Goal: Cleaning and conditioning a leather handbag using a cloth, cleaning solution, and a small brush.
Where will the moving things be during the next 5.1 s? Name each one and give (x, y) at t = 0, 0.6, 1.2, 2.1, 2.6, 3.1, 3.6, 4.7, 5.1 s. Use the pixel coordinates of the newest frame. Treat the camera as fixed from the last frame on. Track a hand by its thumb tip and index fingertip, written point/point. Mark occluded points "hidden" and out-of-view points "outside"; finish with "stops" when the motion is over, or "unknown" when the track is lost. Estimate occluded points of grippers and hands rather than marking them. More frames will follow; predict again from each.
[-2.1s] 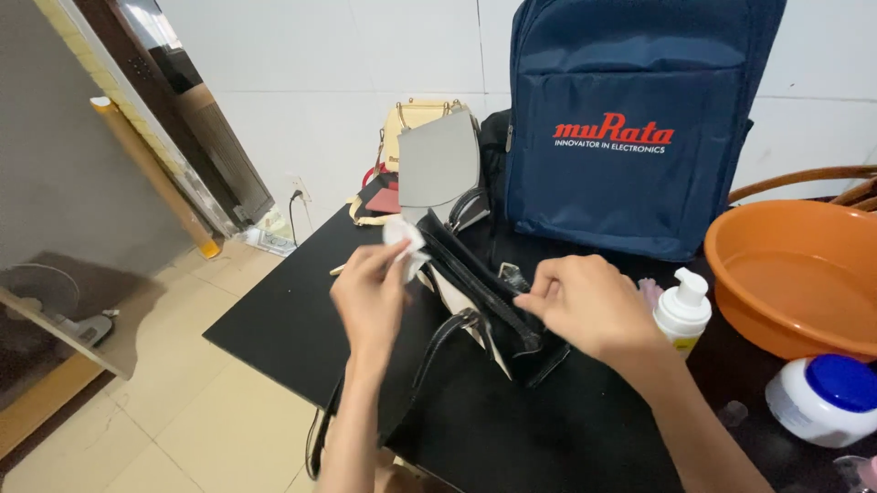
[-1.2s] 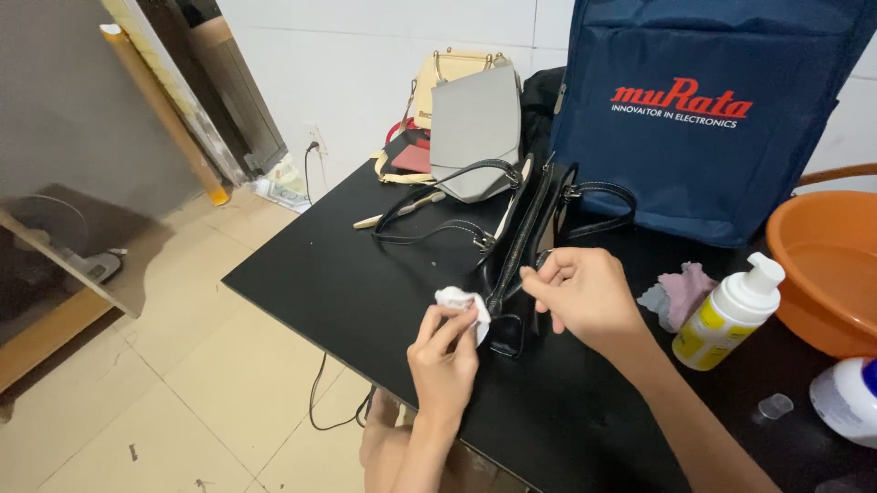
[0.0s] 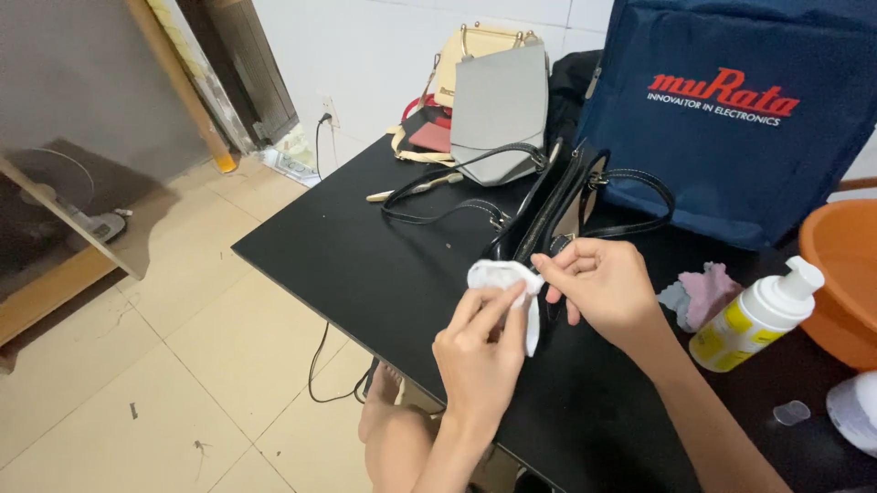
black and cream leather handbag: (545, 226) (542, 234) (540, 242) (543, 240) (541, 240) (543, 241) (545, 236) (564, 227) (553, 237)
white wiping cloth: (504, 283) (514, 319) (471, 313) (465, 270) (456, 291) (465, 285) (479, 236) (531, 164) (566, 174)
left hand: (520, 297)/(525, 283) (518, 328)/(523, 338) (476, 332)/(469, 335) (473, 284)/(470, 272) (470, 302)/(464, 298) (478, 296)/(469, 291) (495, 255)/(481, 244) (549, 211)/(532, 222) (556, 175)/(541, 155)

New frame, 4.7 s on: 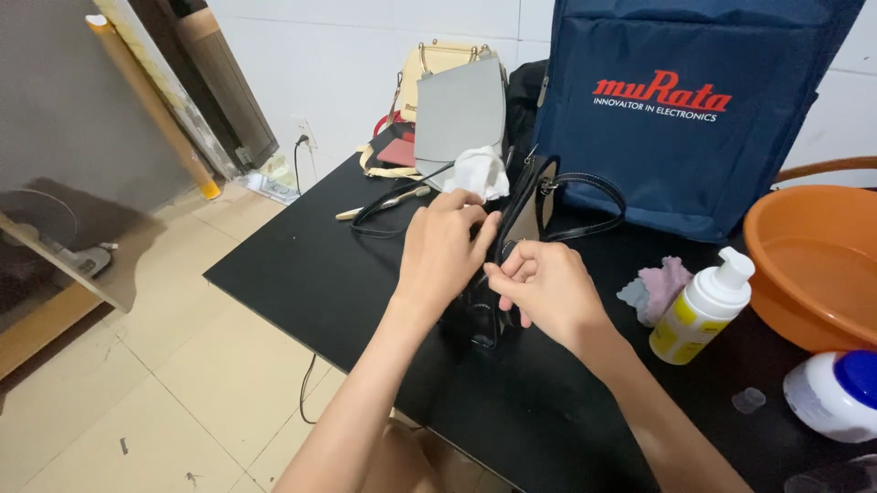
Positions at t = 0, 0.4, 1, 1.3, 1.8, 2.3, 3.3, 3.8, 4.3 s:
black and cream leather handbag: (513, 233) (503, 243) (520, 231) (521, 228) (511, 217) (485, 217) (487, 229) stops
white wiping cloth: (477, 174) (514, 181) (521, 168) (524, 166) (475, 231) (428, 303) (476, 172) (494, 152) (469, 188)
left hand: (497, 218)/(484, 229) (504, 183)/(489, 165) (509, 160)/(504, 159) (514, 162)/(505, 155) (465, 241)/(464, 250) (418, 295)/(421, 297) (441, 296)/(444, 274) (439, 294)/(439, 271) (443, 300)/(440, 278)
right hand: (487, 270)/(499, 287) (488, 271)/(500, 287) (484, 274)/(499, 288) (486, 278)/(496, 291) (481, 274)/(488, 289) (457, 316)/(477, 275) (518, 197)/(537, 216) (533, 172)/(543, 180) (510, 235)/(520, 252)

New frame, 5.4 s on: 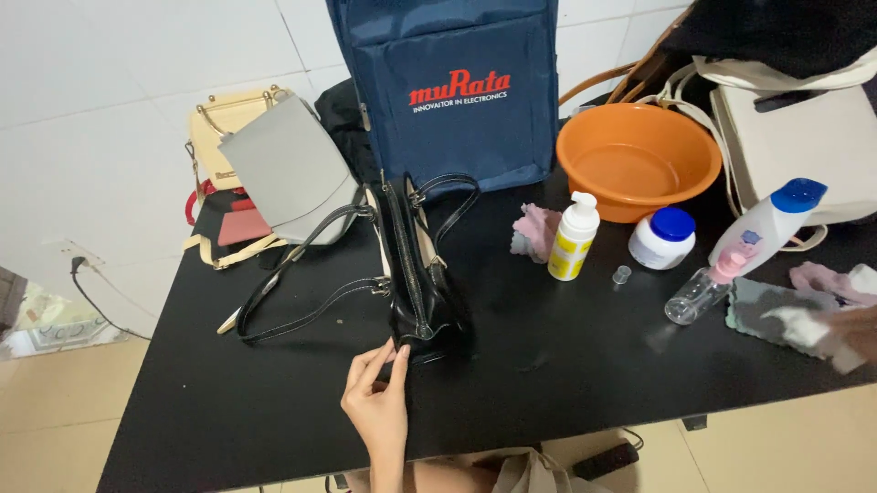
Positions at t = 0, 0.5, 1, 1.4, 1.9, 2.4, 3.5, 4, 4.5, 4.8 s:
white wiping cloth: (811, 330) (793, 308) stops
white cream jar: (658, 245) (658, 245) (658, 245) (658, 245) (656, 244) (656, 246) (637, 257) (597, 278) (556, 323) (554, 320)
blue jar lid: (671, 225) (671, 225) (671, 225) (671, 225) (669, 221) (666, 218) (649, 232) (618, 258) (563, 306) (559, 305)
left hand: (404, 352)/(392, 336) (406, 351)/(393, 337) (402, 351)/(390, 337) (405, 351)/(393, 338) (405, 351)/(394, 337) (405, 352)/(394, 337) (405, 351)/(394, 337) (510, 389)/(507, 363) (578, 331)/(534, 287) (575, 331)/(531, 286)

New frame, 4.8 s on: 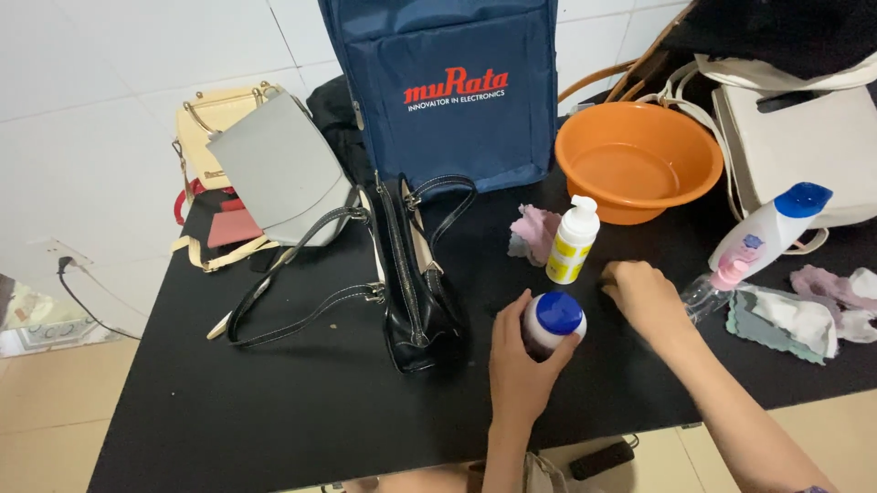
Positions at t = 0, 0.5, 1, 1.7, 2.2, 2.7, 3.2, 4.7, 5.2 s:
small clear plastic cap: hidden (753, 242) (732, 268) hidden hidden hidden hidden hidden hidden
clear spray bottle with pink nozzle: (704, 294) (704, 294) (704, 294) (694, 299) (686, 275) (679, 240) stops
right hand: (607, 292)/(606, 281) (763, 249)/(762, 236) (738, 270)/(740, 253) (692, 294)/(723, 245) (662, 288)/(717, 236) (653, 248)/(714, 179) (656, 258)/(730, 185) (651, 231)/(694, 159) unknown

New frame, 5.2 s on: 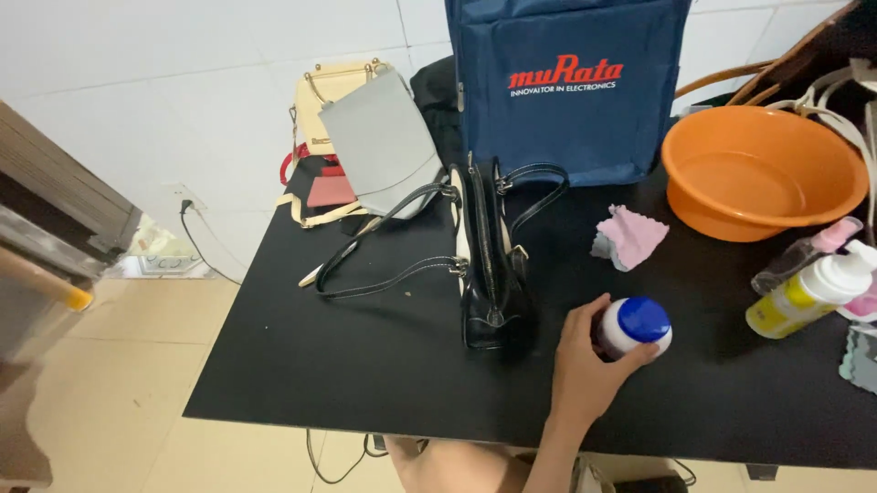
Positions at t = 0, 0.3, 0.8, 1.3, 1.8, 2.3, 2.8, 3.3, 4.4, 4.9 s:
white cream jar: (630, 333) (636, 330) (633, 312) (624, 307) (616, 312) stops
blue jar lid: (644, 319) (647, 315) (649, 302) (633, 283) (628, 293) (681, 267) (674, 312) (674, 311) (676, 321) (683, 311)
cream and white toothbrush: (333, 256) (333, 256) (333, 256) (333, 256) (333, 256) (333, 256) (333, 256) (333, 256) (297, 314) (490, 331)
left hand: (652, 349)/(609, 297) (652, 346)/(610, 294) (652, 341)/(619, 285) (647, 331)/(600, 281) (649, 329)/(600, 281) (650, 332)/(599, 280) (647, 332)/(597, 281) (598, 379)/(559, 320) (271, 363)/(268, 356) (467, 419)/(473, 410)

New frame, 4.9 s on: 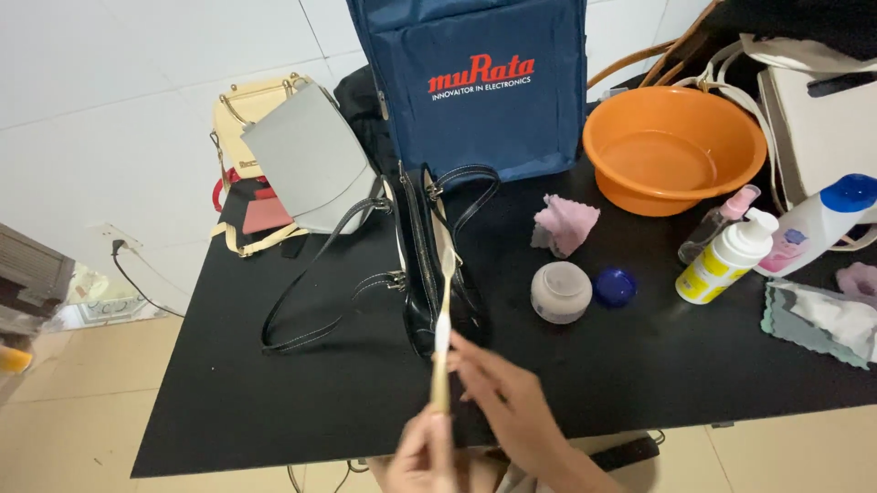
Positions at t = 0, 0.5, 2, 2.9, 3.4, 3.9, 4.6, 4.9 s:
black and cream leather handbag: (430, 266) (430, 266) (430, 266) (430, 266) (430, 266) (430, 266) (430, 266) (413, 256)
cream and white toothbrush: (443, 330) (640, 287) (624, 328) (645, 335) (639, 342) (654, 318) (657, 295) (602, 297)
left hand: (433, 419)/(439, 409) (565, 353)/(534, 305) (568, 320)/(579, 278) (565, 319)/(575, 277) (565, 320)/(574, 275) (569, 313)/(553, 267) (497, 339)/(466, 327) (449, 307)/(373, 310)
right hand: (465, 370)/(450, 334) (631, 319)/(625, 296) (639, 348)/(627, 333) (644, 351)/(636, 328) (636, 354)/(624, 339) (682, 334)/(672, 325) (680, 319)/(669, 321) (625, 322)/(613, 334)

